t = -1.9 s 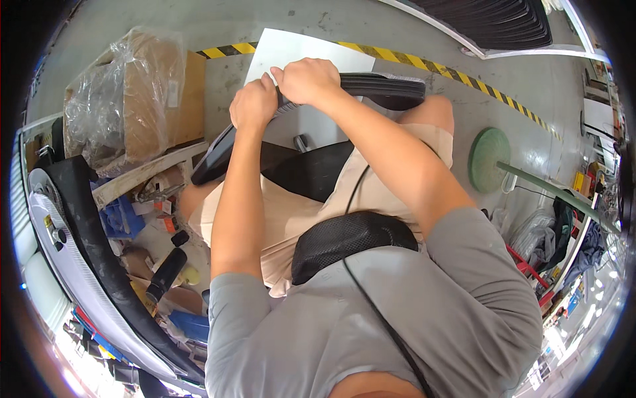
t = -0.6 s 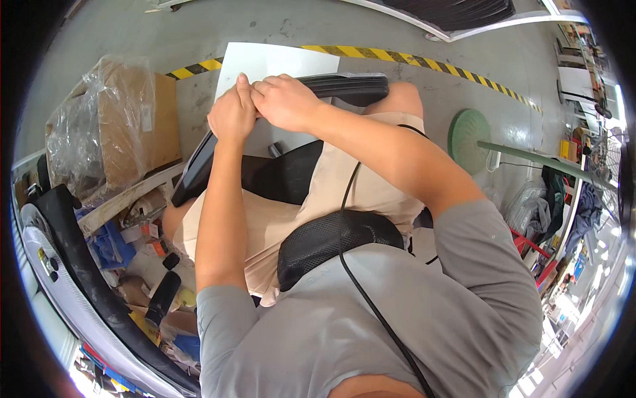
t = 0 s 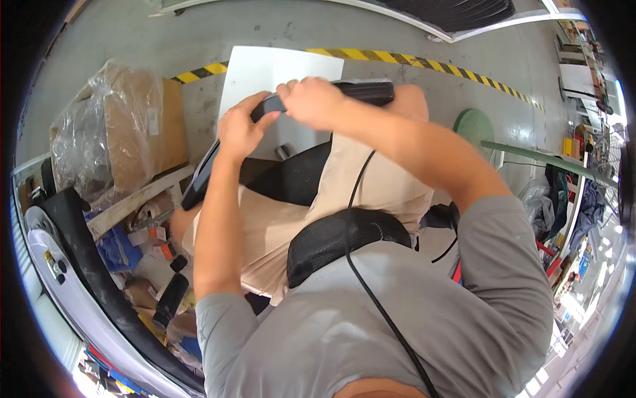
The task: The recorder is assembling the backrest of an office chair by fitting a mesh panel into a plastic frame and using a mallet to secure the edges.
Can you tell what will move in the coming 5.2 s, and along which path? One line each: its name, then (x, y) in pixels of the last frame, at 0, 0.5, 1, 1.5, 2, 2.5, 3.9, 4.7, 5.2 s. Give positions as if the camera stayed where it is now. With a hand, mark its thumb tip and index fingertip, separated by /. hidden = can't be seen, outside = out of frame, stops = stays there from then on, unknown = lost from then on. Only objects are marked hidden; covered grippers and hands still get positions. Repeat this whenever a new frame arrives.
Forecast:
black chair backrest frame with gray mesh: (268, 105) (270, 108) (266, 111) (270, 106) (273, 108) (282, 108) (278, 101) (274, 113) (273, 110)
left hand: (277, 111)/(265, 94) (320, 77)/(312, 85) (328, 92)/(326, 92) (325, 89)/(324, 87) (299, 81)/(295, 79) (295, 92)/(292, 94) (277, 82)/(269, 98) (277, 100)/(277, 100) (272, 100)/(274, 101)
right hand: (294, 117)/(291, 98) (328, 88)/(329, 79) (339, 89)/(339, 92) (332, 105)/(337, 77) (306, 88)/(311, 93) (298, 90)/(303, 94) (302, 108)/(304, 74) (285, 99)/(288, 102) (281, 98)/(281, 98)

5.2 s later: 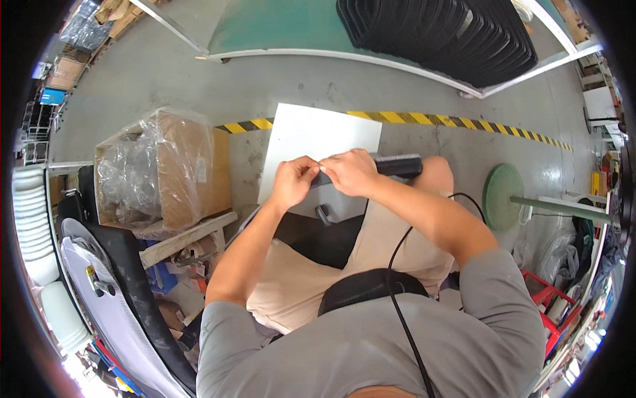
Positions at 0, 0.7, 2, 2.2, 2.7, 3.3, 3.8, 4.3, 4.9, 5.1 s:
black chair backrest frame with gray mesh: (318, 179) (310, 182) (309, 184) (312, 187) (312, 186) (244, 244) (301, 189) (312, 178) stops
mallet with black and yellow head: (101, 286) (101, 286) (101, 286) (101, 286) (101, 286) (96, 282) (269, 158) (339, 148) (348, 161) (352, 167)
left hand: (318, 170)/(319, 170) (300, 172)/(299, 175) (305, 188)/(308, 180) (314, 188)/(309, 178) (324, 186)/(314, 173) (333, 174)/(322, 165) (329, 180)/(316, 169) (324, 183)/(310, 168) (318, 183)/(303, 169) (319, 185)/(304, 171)
right hand: (325, 169)/(326, 169) (319, 179)/(328, 155) (316, 190)/(315, 177) (319, 193)/(313, 171) (335, 185)/(323, 162) (112, 277)/(114, 273) (287, 178)/(291, 161) (348, 170)/(360, 171) (358, 180)/(369, 177) (366, 179)/(378, 179)

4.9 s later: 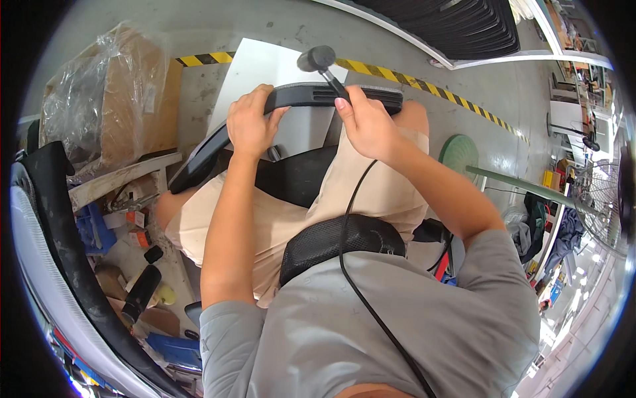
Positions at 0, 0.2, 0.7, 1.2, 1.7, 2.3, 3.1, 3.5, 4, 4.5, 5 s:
black chair backrest frame with gray mesh: (282, 99) (282, 101) (285, 97) (289, 98) (283, 104) (287, 88) (265, 106) (256, 112) (258, 112) (247, 117) (248, 121)
mallet with black and yellow head: (330, 78) (332, 87) (360, 99) (412, 98) (386, 96) (51, 251) stops
left hand: (285, 108)/(271, 89) (286, 110)/(272, 91) (285, 108)/(272, 89) (283, 110)/(270, 90) (293, 107)/(278, 88) (221, 125)/(218, 119) (249, 99)/(248, 98) (244, 103)/(244, 104) (246, 106)/(246, 104) (231, 112)/(227, 118) (230, 117)/(231, 116)
right hand: (337, 101)/(346, 104) (344, 103)/(354, 108) (366, 119)/(373, 118) (411, 119)/(411, 116) (388, 113)/(390, 101) (75, 160)/(74, 145) (255, 94)/(257, 95) (254, 99)/(258, 104) (256, 108)/(261, 104) (259, 119)/(260, 90) (240, 112)/(245, 115)

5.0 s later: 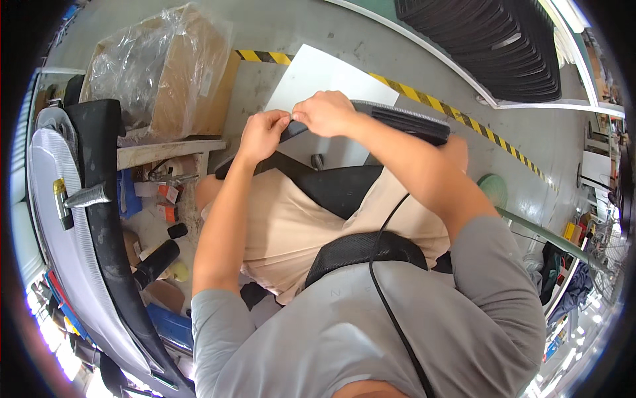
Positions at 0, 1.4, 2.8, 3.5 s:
black chair backrest frame with gray mesh: (303, 124) (322, 118) (300, 124) (317, 114)
mallet with black and yellow head: (78, 199) (78, 199) (78, 199) (258, 130)
left hand: (287, 117)/(287, 116) (267, 137)/(268, 133) (249, 158)/(244, 141) (242, 147)/(241, 139)
right hand: (298, 114)/(301, 119) (281, 142)/(284, 130) (116, 190)/(112, 167) (279, 142)/(287, 136)

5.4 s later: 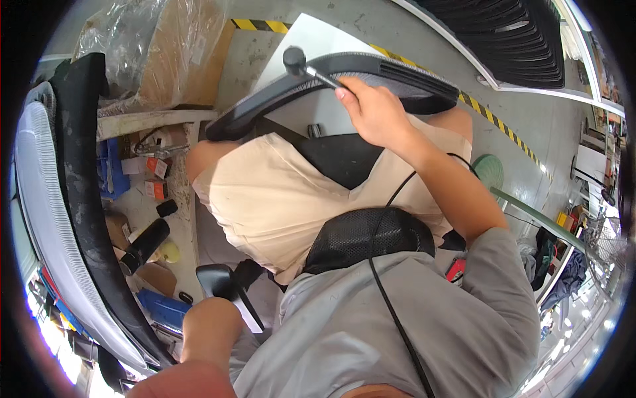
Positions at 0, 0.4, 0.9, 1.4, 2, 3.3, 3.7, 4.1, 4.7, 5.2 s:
black chair backrest frame with gray mesh: (323, 78) (323, 78) (323, 78) (323, 78) (325, 73) (335, 70) (343, 69) (302, 86) (310, 82) (334, 68)
mallet with black and yellow head: (315, 75) (333, 64) (331, 60) (333, 60) (352, 61) (436, 78) (473, 102) (324, 101) (46, 199) (46, 199)
right hand: (340, 92)/(341, 84) (352, 86)/(354, 78) (351, 83)/(352, 74) (351, 71)/(354, 68) (370, 73)/(373, 76) (443, 104)/(444, 100) (470, 123)/(468, 121) (362, 123)/(355, 94) (312, 84)/(299, 42) (431, 97)/(440, 77)

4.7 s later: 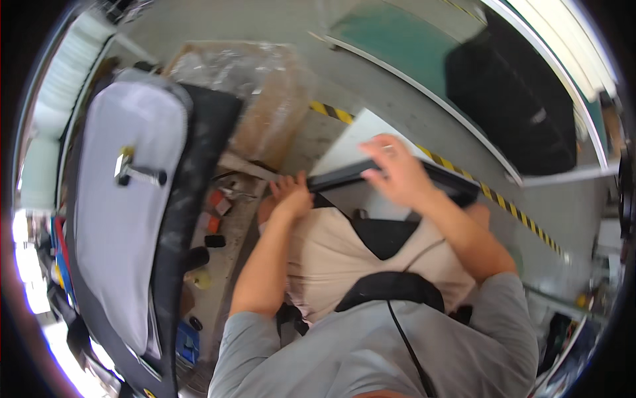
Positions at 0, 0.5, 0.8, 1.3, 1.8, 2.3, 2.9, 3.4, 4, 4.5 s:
black chair backrest frame with gray mesh: (363, 174) (383, 165) (405, 151) (431, 170) (386, 173) (379, 171) (368, 158) (381, 163) (386, 156) (382, 156)
left hand: (309, 198)/(296, 175) (354, 167)/(357, 148) (354, 145)/(365, 131) (350, 161)/(354, 137) (354, 184)/(361, 153) (435, 174)/(431, 170) (433, 169)/(433, 158) (415, 163)/(405, 160) (391, 156)/(386, 150) (389, 154)/(384, 151)
right hand: (369, 177)/(365, 146) (456, 193)/(465, 176) (487, 177)/(502, 157) (391, 185)/(397, 160) (436, 197)/(445, 163) (429, 197)/(435, 170) (425, 175)/(428, 140) (412, 188)/(418, 158) (397, 179)/(407, 150) (385, 175)/(394, 150)

